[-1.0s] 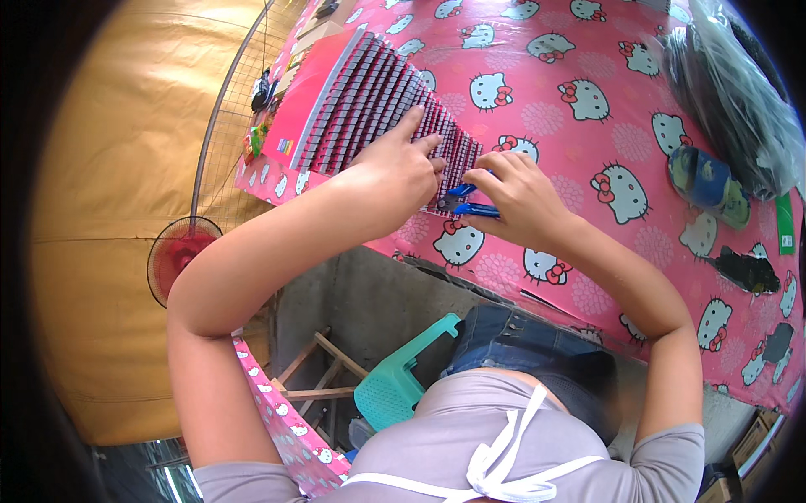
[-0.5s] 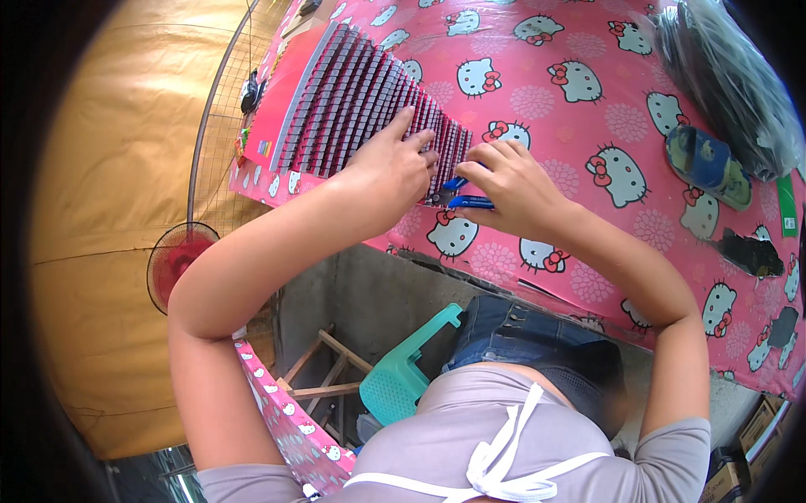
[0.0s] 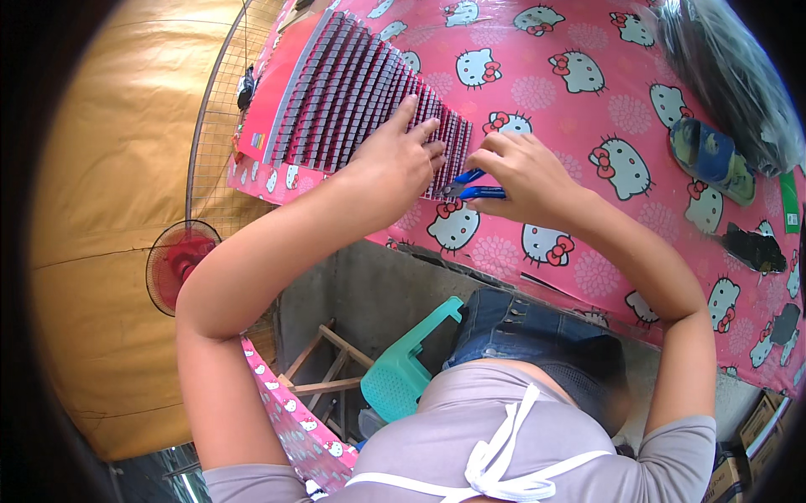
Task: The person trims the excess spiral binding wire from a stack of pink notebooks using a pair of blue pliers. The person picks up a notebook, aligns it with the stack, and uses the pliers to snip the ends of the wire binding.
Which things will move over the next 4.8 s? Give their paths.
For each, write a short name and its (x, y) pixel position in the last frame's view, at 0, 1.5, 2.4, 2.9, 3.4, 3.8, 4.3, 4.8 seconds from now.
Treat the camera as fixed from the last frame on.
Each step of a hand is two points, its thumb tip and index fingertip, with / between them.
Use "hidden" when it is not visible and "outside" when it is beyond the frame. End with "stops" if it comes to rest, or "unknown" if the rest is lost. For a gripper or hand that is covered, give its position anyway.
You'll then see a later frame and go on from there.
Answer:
blue-handled pliers: (467, 186) (464, 191) (472, 203) (476, 201) (464, 193) (476, 193) (471, 192) (486, 196)
left hand: (402, 179)/(438, 154) (405, 183)/(438, 164) (418, 188)/(443, 169) (421, 185)/(449, 169) (420, 187)/(445, 172) (426, 189)/(449, 172) (423, 197)/(457, 173) (412, 245)/(433, 218)
right hand: (471, 203)/(476, 168) (470, 205)/(473, 176) (463, 197)/(484, 194) (469, 195)/(487, 193) (470, 201)/(490, 189) (483, 206)/(484, 176) (477, 204)/(492, 182) (471, 188)/(496, 191)

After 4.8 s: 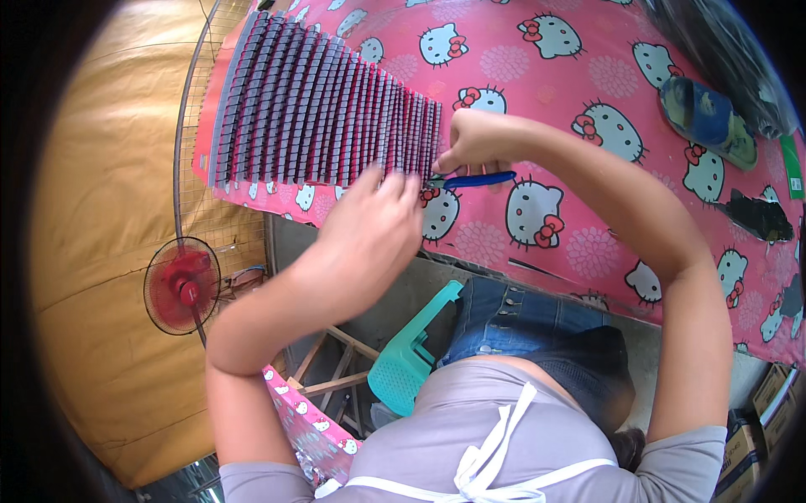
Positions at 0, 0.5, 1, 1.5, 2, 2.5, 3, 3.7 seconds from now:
blue-handled pliers: (461, 181) (451, 178) (452, 176) (466, 180) (457, 175) (531, 162) (554, 163) (554, 163)
stack of pink spiral notebooks: (315, 111) (315, 111) (315, 111) (315, 111) (315, 111) (318, 110) (321, 11) outside
left hand: (386, 243)/(406, 211) (401, 217)/(367, 182) (407, 211)/(367, 179) (409, 210)/(368, 181) (411, 200)/(367, 173) (419, 188)/(383, 174) (435, 75)/(384, 64) outside
right hand: (443, 174)/(471, 174) (467, 185)/(463, 161) (465, 184)/(457, 158) (442, 177)/(478, 171) (462, 188)/(469, 163) (518, 196)/(527, 151) (519, 249)/(528, 229) (530, 229)/(542, 215)

